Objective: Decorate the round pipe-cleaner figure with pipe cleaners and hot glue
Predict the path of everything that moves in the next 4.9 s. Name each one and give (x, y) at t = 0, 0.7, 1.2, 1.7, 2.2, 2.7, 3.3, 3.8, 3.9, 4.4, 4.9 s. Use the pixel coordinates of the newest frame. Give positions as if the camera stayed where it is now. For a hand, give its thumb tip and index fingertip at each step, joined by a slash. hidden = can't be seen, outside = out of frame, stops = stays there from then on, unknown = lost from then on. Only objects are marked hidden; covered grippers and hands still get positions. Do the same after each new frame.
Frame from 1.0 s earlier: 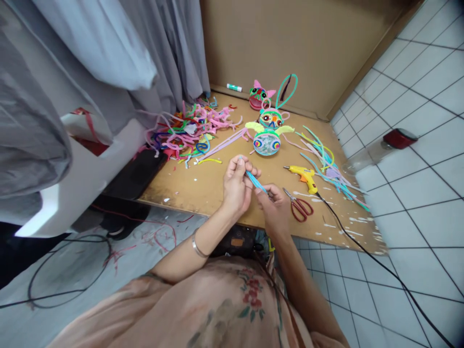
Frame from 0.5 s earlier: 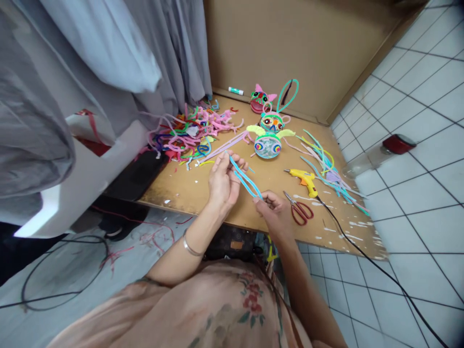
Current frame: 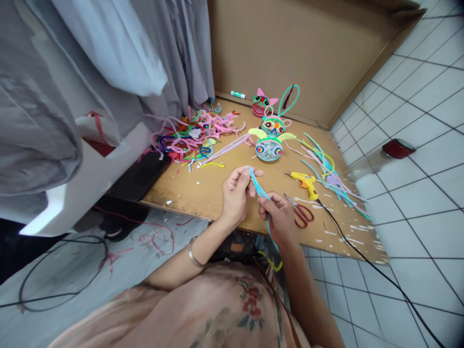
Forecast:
folded light-blue pipe cleaner: (259, 188) (266, 192) (264, 191) (265, 191) (269, 207) (279, 210) (269, 209) (260, 185) (261, 186) (266, 188) (270, 190)
long blue pipe cleaner with yellow end: (273, 240) (277, 254) (271, 257) (274, 257) (275, 253) (265, 250) (263, 247) (275, 250) (285, 255) (297, 259) hidden
left hand: (252, 168)/(254, 172) (263, 175)/(265, 175) (267, 177)/(267, 175) (265, 177)/(271, 178) (272, 184)/(276, 188) (274, 190)/(277, 195) (268, 181)/(267, 186) (257, 168)/(254, 172) (255, 168)/(254, 172) (268, 193)/(274, 193) (264, 191)/(255, 199)
right hand: (258, 199)/(260, 205) (265, 200)/(264, 205) (264, 199)/(256, 206) (265, 199)/(260, 208) (269, 190)/(263, 204) (273, 192)/(268, 203) (264, 193)/(260, 202) (269, 196)/(264, 205) (270, 196)/(267, 205) (268, 200)/(267, 208) (283, 187)/(276, 191)

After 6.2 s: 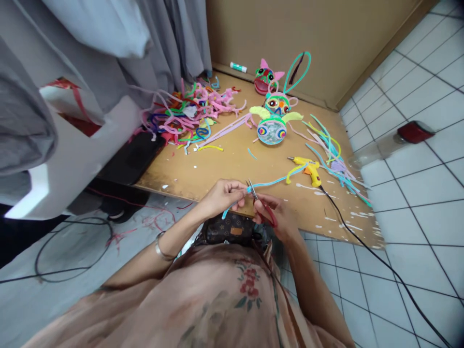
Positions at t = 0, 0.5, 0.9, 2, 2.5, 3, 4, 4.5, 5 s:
folded light-blue pipe cleaner: (232, 203) (228, 205) (222, 154) (229, 116) (267, 160) (260, 148) (268, 142) stops
long blue pipe cleaner with yellow end: (283, 179) (276, 178) (193, 151) stops
short light-blue pipe cleaner piece: hidden hidden hidden hidden (264, 159) (263, 156) (262, 150) stops
red-handled scissors: (263, 205) (259, 207) (276, 204) (296, 191) (294, 184) (310, 189) stops
left hand: (253, 194)/(251, 196) (249, 197)/(247, 201) (229, 155)/(224, 162) (244, 116)/(243, 126) (270, 146)/(274, 149) (264, 133)/(269, 143) (253, 131)/(254, 141) (266, 132)/(261, 144) (263, 130)/(258, 143)
right hand: (252, 204)/(246, 197) (246, 205)/(243, 202) (278, 209)/(269, 196) (297, 194)/(292, 190) (297, 183)/(293, 182) (261, 147)/(258, 153) (271, 146)/(271, 156) (273, 142)/(270, 154) (270, 147)/(274, 155)

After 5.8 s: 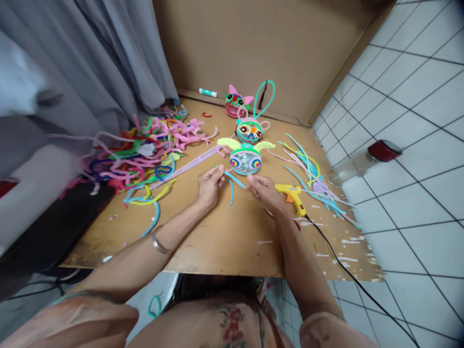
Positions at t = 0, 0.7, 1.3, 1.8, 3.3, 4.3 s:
folded light-blue pipe cleaner: (236, 180) (240, 175) (244, 182) (248, 188) (262, 191) (257, 185)
yellow hot glue gun: (292, 193) (292, 193) (292, 193) (292, 193) (292, 188) (290, 184)
left hand: (227, 164)/(227, 174) (229, 166)/(226, 180) (244, 189)/(248, 191) (250, 191)/(245, 193) (268, 193)/(261, 195) (261, 189)/(259, 188)
right hand: (248, 175)/(250, 189) (251, 175)/(255, 185) (245, 186)/(252, 193) (250, 177)/(257, 187) (291, 194)/(301, 193) (287, 191)/(293, 191)

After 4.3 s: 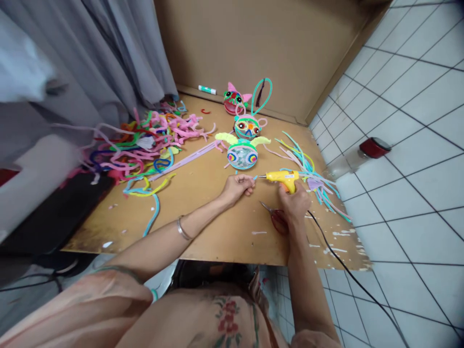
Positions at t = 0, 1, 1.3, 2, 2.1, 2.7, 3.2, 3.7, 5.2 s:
folded light-blue pipe cleaner: (253, 179) (252, 179) (252, 179) (253, 179) (253, 179) (253, 180) (254, 178) (245, 184) (241, 177)
yellow hot glue gun: (284, 178) (282, 177) (283, 177) (284, 176) (284, 176) (284, 175) (288, 175) (282, 176) (274, 177)
left hand: (256, 182)/(254, 181) (256, 182)/(254, 182) (258, 182)/(254, 182) (257, 182)/(254, 183) (256, 182)/(254, 182) (257, 182)/(254, 182) (257, 181)/(254, 181) (251, 171)/(247, 173) (239, 162)/(237, 164)

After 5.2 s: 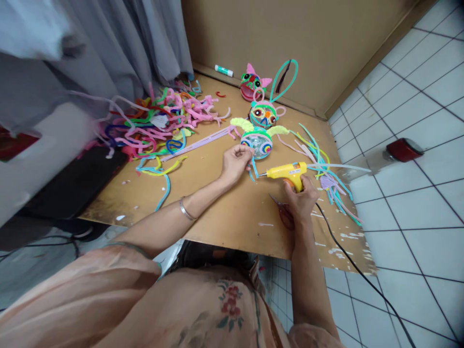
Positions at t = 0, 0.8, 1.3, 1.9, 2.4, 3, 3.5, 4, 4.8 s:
folded light-blue pipe cleaner: (254, 167) (254, 168) (255, 167) (254, 168) (253, 168) (254, 168) (253, 167) (254, 168) (262, 186)
yellow hot glue gun: (289, 171) (288, 172) (288, 171) (287, 172) (286, 173) (286, 171) (288, 172) (293, 178) (304, 186)
left hand: (254, 151)/(251, 153) (255, 151)/(251, 153) (255, 151)/(251, 153) (252, 151)/(251, 153) (253, 151)/(251, 154) (252, 152)/(251, 154) (253, 151)/(250, 154) (257, 151)/(252, 154) (272, 174)/(265, 179)
right hand: (287, 181)/(292, 177) (286, 181)/(292, 177) (287, 181)/(292, 179) (286, 182)/(291, 178) (285, 182)/(290, 179) (286, 182)/(290, 180) (286, 182)/(291, 179) (292, 182)/(298, 185) (270, 173)/(270, 169)

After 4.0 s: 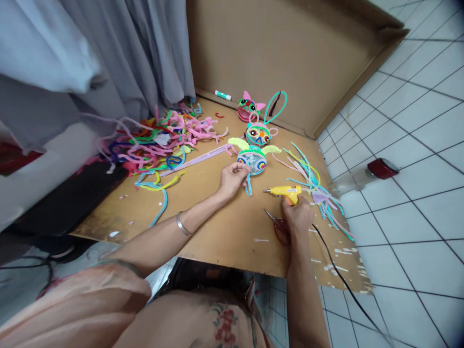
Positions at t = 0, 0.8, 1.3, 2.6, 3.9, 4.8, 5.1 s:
folded light-blue pipe cleaner: (249, 184) (258, 201) (258, 192) (266, 156) stops
yellow hot glue gun: (287, 192) (296, 199) stops
left hand: (252, 167)/(248, 171) (266, 189)/(260, 194) (255, 158)/(249, 168) (255, 152)/(253, 153) stops
right hand: (286, 196)/(291, 199) (264, 189)/(265, 185) (270, 181)/(272, 185) (278, 161)/(279, 162) (271, 155)/(267, 156) (267, 157)/(266, 156) (264, 159)/(264, 155)

